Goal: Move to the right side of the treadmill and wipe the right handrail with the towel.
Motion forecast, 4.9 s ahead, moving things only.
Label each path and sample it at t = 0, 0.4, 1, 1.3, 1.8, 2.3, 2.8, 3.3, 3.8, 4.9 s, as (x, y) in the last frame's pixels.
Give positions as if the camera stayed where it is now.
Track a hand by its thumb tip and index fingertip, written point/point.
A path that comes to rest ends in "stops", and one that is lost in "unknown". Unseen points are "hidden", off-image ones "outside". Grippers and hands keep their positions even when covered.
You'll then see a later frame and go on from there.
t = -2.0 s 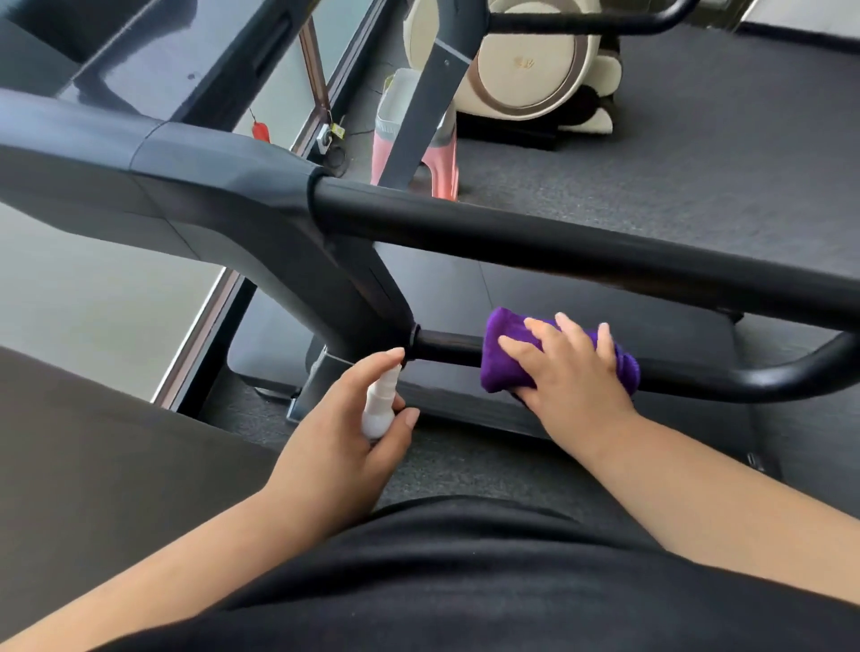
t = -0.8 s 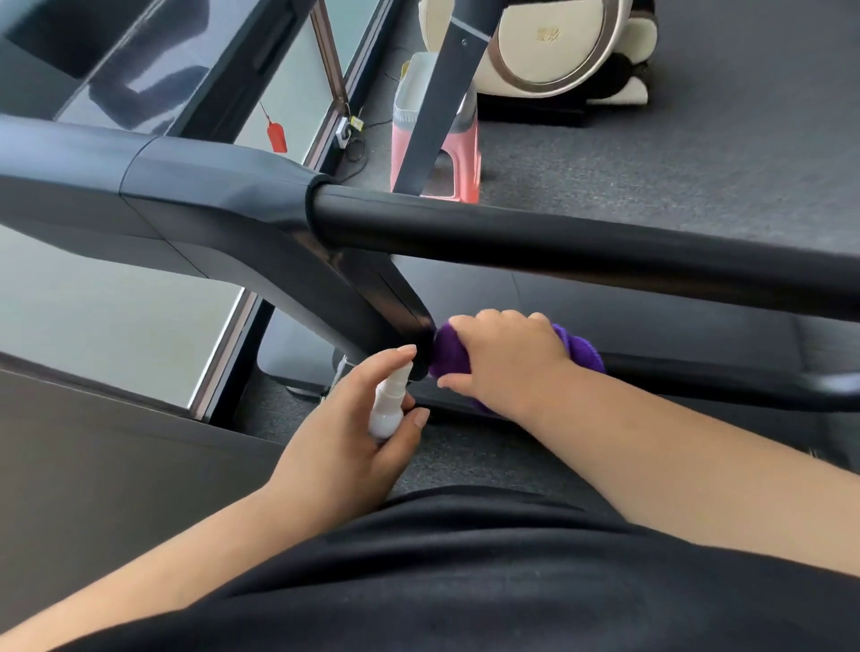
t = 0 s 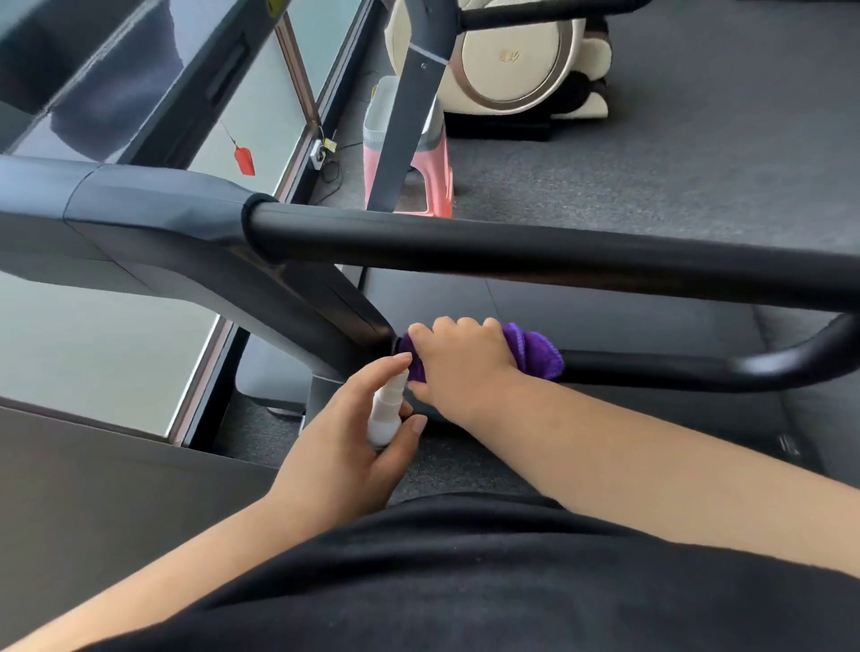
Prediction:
purple towel: (497, 351) (591, 361) (686, 362) (687, 366) (766, 355) (667, 362) (698, 360) (588, 357) (523, 360) (570, 399)
small white and blue spray bottle: (383, 425) (473, 429) (526, 440) (541, 441) (552, 444) (496, 448) (535, 451) (481, 461) (407, 468) (483, 452)
left hand: (424, 434)/(418, 367) (510, 434)/(523, 377) (562, 459)/(563, 383) (575, 461)/(585, 386) (586, 463)/(592, 382) (530, 466)/(536, 388) (571, 468)/(588, 402) (516, 465)/(532, 404) (448, 470)/(445, 403) (516, 459)/(536, 402)
right hand: (405, 375)/(421, 334) (506, 385)/(515, 340) (623, 403)/(650, 335) (648, 409)/(631, 352) (756, 376)/(737, 370) (604, 388)/(603, 336) (657, 395)/(649, 347) (513, 387)/(523, 321) (487, 395)/(504, 324) (592, 468)/(546, 405)

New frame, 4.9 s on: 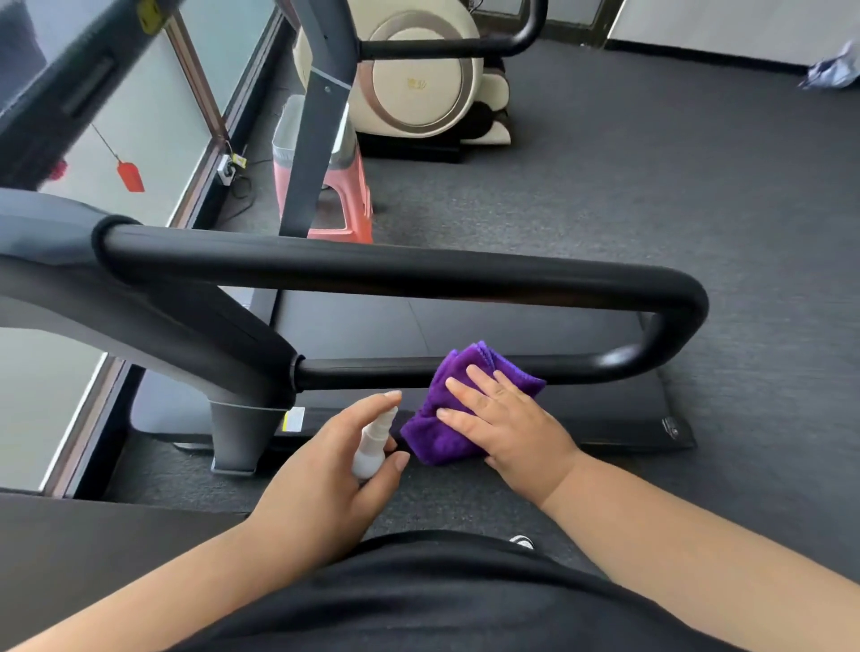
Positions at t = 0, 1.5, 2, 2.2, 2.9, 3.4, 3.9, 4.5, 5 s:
purple towel: (464, 401) (310, 457) (398, 492) (424, 491) (541, 488) (582, 451) (559, 346) (553, 329) (482, 364)
small white and blue spray bottle: (368, 457) (222, 498) (343, 383) (358, 382) (537, 367) (510, 383) (473, 428) (431, 430) (423, 446)
left hand: (405, 461)/(410, 405) (271, 498)/(250, 437) (360, 383)/(352, 345) (375, 381)/(365, 346) (554, 370)/(550, 329) (537, 378)/(523, 333) (498, 427)/(494, 377) (463, 431)/(454, 380) (456, 446)/(445, 395)
right hand: (487, 463)/(442, 409) (333, 484)/(287, 437) (415, 515)/(384, 457) (442, 520)/(411, 460) (561, 518)/(522, 458) (599, 483)/(564, 421) (579, 375)/(556, 334) (543, 335)/(557, 328) (458, 390)/(457, 346)

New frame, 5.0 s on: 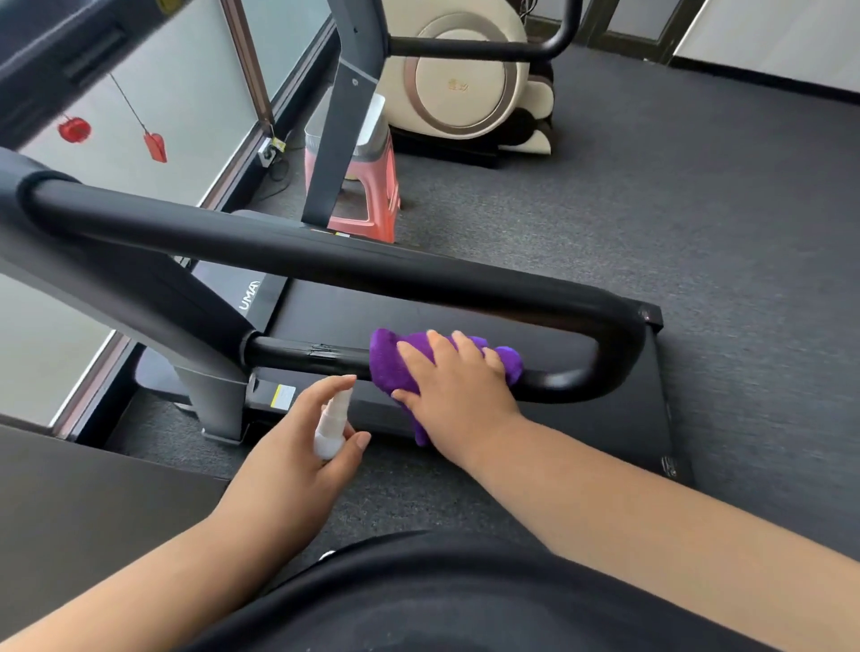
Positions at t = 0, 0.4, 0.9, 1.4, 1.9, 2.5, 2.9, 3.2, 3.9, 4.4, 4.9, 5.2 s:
purple towel: (427, 366) (468, 377) (384, 362) (351, 364) (325, 372) (300, 364) (314, 366) (286, 368) (306, 355) (411, 370) (506, 376) (517, 365)
small white and blue spray bottle: (328, 436) (365, 456) (344, 519) (265, 501) (176, 435) (153, 427) (77, 444) (113, 440) (129, 451) (285, 494) (401, 518) (424, 515)
left hand: (366, 441)/(360, 388) (401, 456)/(393, 402) (382, 507)/(362, 454) (308, 485)/(281, 437) (216, 430)/(193, 378) (198, 425)/(176, 367) (129, 440)/(106, 379) (162, 434)/(140, 376) (182, 449)/(162, 390) (324, 489)/(309, 430) (434, 510)/(426, 452) (455, 507)/(446, 450)
right hand: (395, 387)/(407, 344) (454, 408)/(457, 346) (370, 392)/(347, 334) (354, 388)/(320, 349) (333, 382)/(301, 342) (279, 366)/(297, 331) (279, 386)/(304, 338) (251, 377)/(272, 332) (245, 363)/(270, 331) (357, 380)/(375, 351) (467, 391)/(471, 358) (515, 391)/(503, 359)

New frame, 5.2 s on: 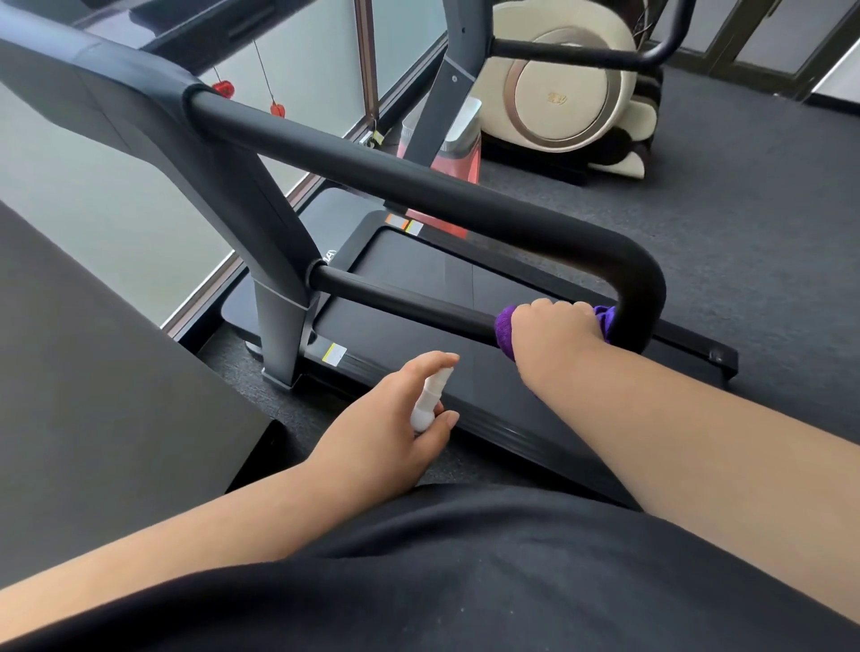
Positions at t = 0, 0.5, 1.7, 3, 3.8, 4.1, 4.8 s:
purple towel: (544, 329) (559, 337) (373, 290) (527, 327) (394, 295) (514, 329) (441, 306)
small white and blue spray bottle: (423, 411) (370, 404) (228, 325) (294, 343) (252, 315) (269, 321) (224, 316)
left hand: (453, 417)/(453, 358) (399, 408)/(401, 354) (251, 344)/(267, 294) (320, 369)/(334, 316) (281, 341)/(289, 288) (298, 347)/(307, 294) (250, 336)/(261, 287)
right hand: (537, 352)/(532, 322) (482, 350)/(514, 303) (335, 308)/(338, 251) (528, 356)/(536, 302) (406, 322)/(424, 269) (506, 347)/(530, 308) (399, 325)/(432, 276)

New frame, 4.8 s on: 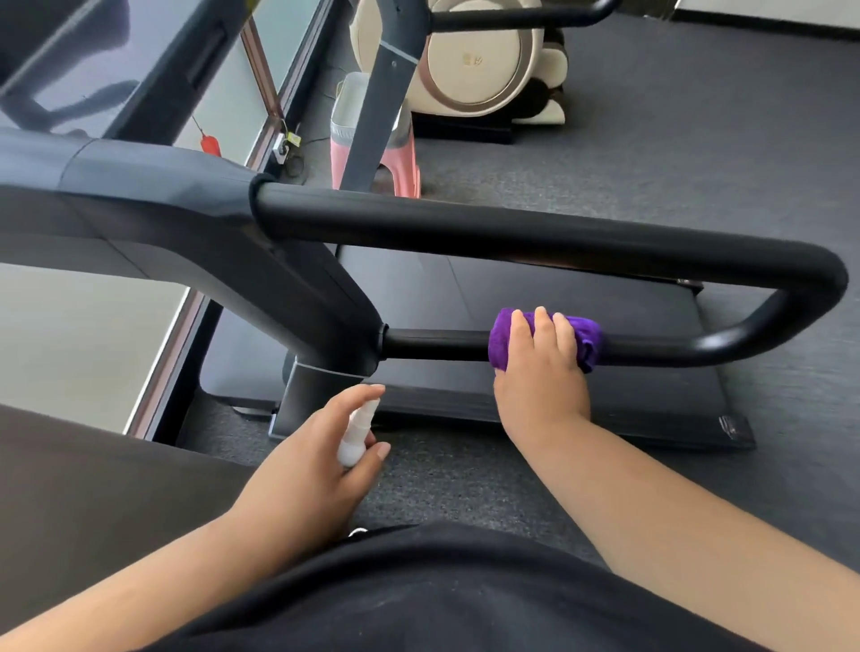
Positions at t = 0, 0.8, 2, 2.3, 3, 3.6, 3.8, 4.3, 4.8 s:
purple towel: (543, 339) (479, 352) (422, 374) (606, 351) (603, 351) (597, 354) (464, 355) (498, 341) (459, 384)
small white and blue spray bottle: (352, 445) (403, 418) (365, 425) (438, 406) (430, 400) (380, 377) (376, 399) (360, 400) (415, 402)
left hand: (384, 454)/(386, 397) (435, 432)/(442, 374) (395, 441)/(406, 379) (462, 431)/(490, 374) (454, 425)/(481, 373) (408, 395)/(420, 343) (408, 414)/(423, 363) (390, 413)/(404, 361) (447, 419)/(456, 358)
right hand: (498, 371)/(522, 309) (477, 360)/(482, 300) (418, 400)/(398, 349) (591, 368)/(611, 314) (600, 348)/(635, 309) (586, 340)/(621, 319) (441, 361)/(464, 318) (480, 319)/(495, 306) (439, 386)/(431, 351)

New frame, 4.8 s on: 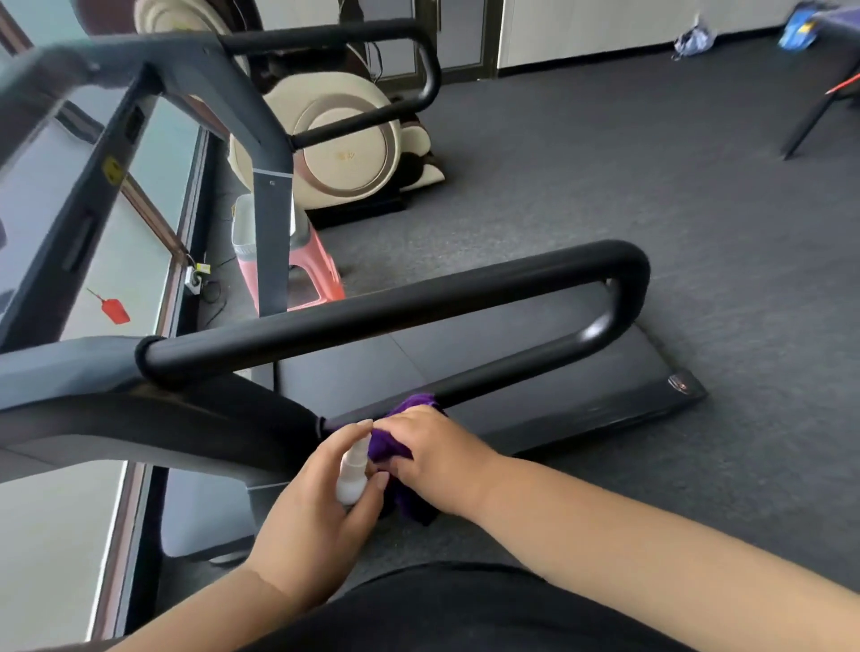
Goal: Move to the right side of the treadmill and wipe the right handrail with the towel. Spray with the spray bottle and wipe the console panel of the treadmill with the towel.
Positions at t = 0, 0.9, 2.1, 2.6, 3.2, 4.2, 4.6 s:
purple towel: (400, 446) (831, 291) (749, 125) (648, 91) outside outside (171, 31)
small white and blue spray bottle: (351, 483) (836, 316) (765, 149) (667, 110) outside outside (165, 37)
left hand: (386, 486)/(374, 428) outside/(836, 240) (758, 122)/(718, 95) (646, 79)/(630, 52) outside outside (143, 41)/outside
right hand: (382, 456)/(366, 426) (809, 342)/(807, 267) (734, 114)/(702, 84) (623, 80)/(609, 51) outside outside (137, 36)/(89, 6)

